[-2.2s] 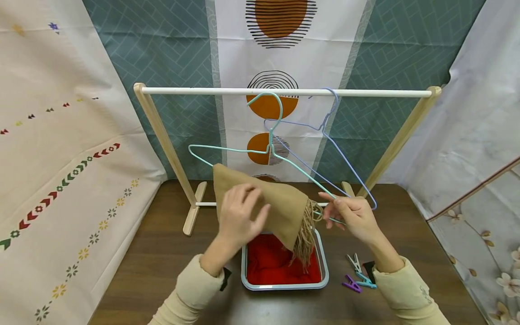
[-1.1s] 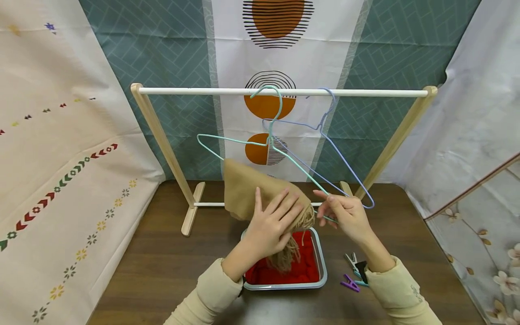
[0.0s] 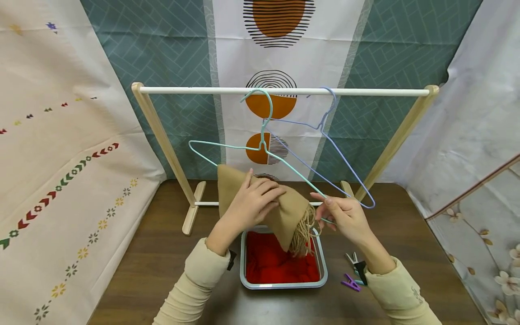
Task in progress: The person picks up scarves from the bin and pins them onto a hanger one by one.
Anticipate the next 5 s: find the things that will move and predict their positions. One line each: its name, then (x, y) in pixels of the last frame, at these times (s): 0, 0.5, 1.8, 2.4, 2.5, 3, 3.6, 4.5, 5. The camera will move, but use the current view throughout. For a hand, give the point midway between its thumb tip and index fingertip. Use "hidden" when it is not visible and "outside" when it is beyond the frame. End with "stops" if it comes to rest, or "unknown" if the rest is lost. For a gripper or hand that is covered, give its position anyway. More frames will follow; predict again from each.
mint green hanger: (263, 150) (254, 158) (282, 139) (292, 134) (291, 132) (291, 127) (289, 151) (289, 171) (289, 167)
tan fringed scarf: (266, 206) (258, 216) (280, 210) (282, 208) (282, 207) (284, 199) (290, 218) (289, 229) (285, 230)
left hand: (280, 197) (274, 188) (228, 188) (236, 190) (235, 187) (234, 189) (201, 177) (223, 188) (220, 183)
right hand: (315, 199) (308, 210) (341, 185) (353, 174) (353, 174) (353, 172) (355, 186) (348, 199) (356, 199)

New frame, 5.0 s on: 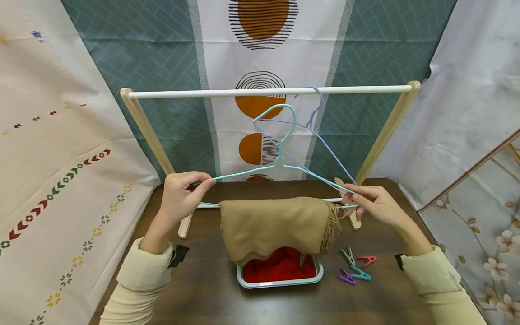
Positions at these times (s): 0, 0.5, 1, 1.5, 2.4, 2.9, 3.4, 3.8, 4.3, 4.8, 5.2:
gray clothespin: (349, 256) (349, 256) (349, 256) (349, 257) (350, 247) (356, 233) (357, 222) (342, 216) (306, 221) (267, 216) (245, 212)
right hand: (345, 194) (361, 218) (356, 230) (347, 246) (345, 245) (349, 231) (352, 220) (340, 216) (310, 216) (274, 208) (250, 204)

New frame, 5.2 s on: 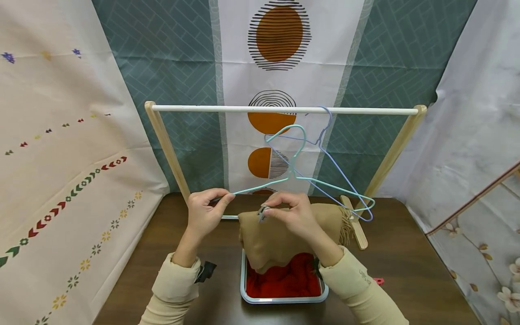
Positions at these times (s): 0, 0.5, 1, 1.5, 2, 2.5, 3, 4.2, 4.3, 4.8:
mint green hanger: (292, 177) (296, 178) (294, 176) (295, 182) (294, 183) (290, 182) (286, 181) (279, 179) stops
gray clothespin: (263, 213) (249, 212) (247, 214) (247, 212) (249, 209) (246, 209) (241, 209) (235, 208) stops
left hand: (230, 197) (231, 197) (230, 196) (232, 201) (233, 202) (229, 201) (224, 199) (218, 198) stops
right hand: (262, 212) (245, 208) (243, 210) (243, 210) (250, 205) (275, 220) (308, 239) (362, 255) (363, 258) (371, 273)

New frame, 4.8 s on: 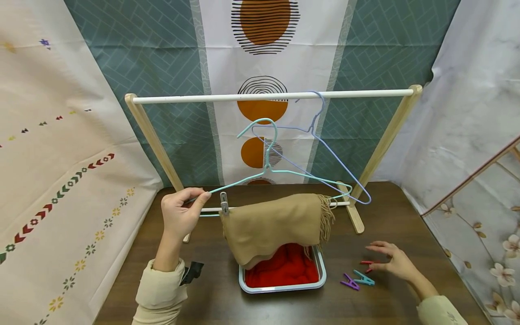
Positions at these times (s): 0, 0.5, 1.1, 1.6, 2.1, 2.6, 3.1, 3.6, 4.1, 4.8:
tan fringed scarf: (274, 226) (275, 227) (275, 228) (274, 229) (276, 231) (276, 232) (275, 230) (275, 234) stops
red clothespin: (368, 265) (370, 265) (372, 253) (360, 232) (348, 217) (333, 207) (327, 201) (327, 209) (329, 214) (333, 212)
right hand: (366, 259) (362, 270) (363, 254) (356, 236) (348, 214) (335, 205) (329, 200) (348, 195) (334, 201) (341, 197)

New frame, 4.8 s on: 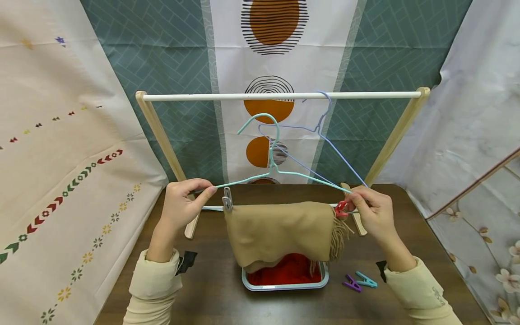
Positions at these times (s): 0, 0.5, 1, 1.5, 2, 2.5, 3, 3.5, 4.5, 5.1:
mint green hanger: (274, 172) (272, 162) (270, 156) (266, 150) (241, 137) (213, 124) (197, 131) (195, 138) stops
tan fringed scarf: (282, 234) (282, 222) (281, 216) (278, 209) (256, 200) (232, 188) (218, 190) (213, 191) stops
gray clothespin: (227, 200) (229, 184) (232, 175) (233, 167) (214, 156) (194, 145) (185, 148) stops
red clothespin: (340, 209) (339, 207) (335, 205) (326, 202) (300, 191) (269, 176) (245, 178) (239, 188) stops
left hand: (212, 191) (179, 177) (156, 158) (165, 151) stops
right hand: (347, 197) (347, 196) (343, 196) (335, 193) (305, 182) (271, 164) (245, 167) (238, 179) (272, 190) (304, 207)

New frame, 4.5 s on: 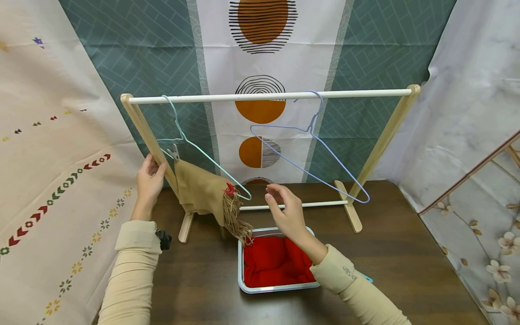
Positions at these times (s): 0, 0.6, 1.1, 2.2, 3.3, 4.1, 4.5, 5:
left hand: (156, 155) (155, 156) (155, 156) (200, 209) (273, 245) (272, 251) (269, 258) (275, 252)
right hand: (264, 192) (298, 207) (309, 229) (312, 247) stops

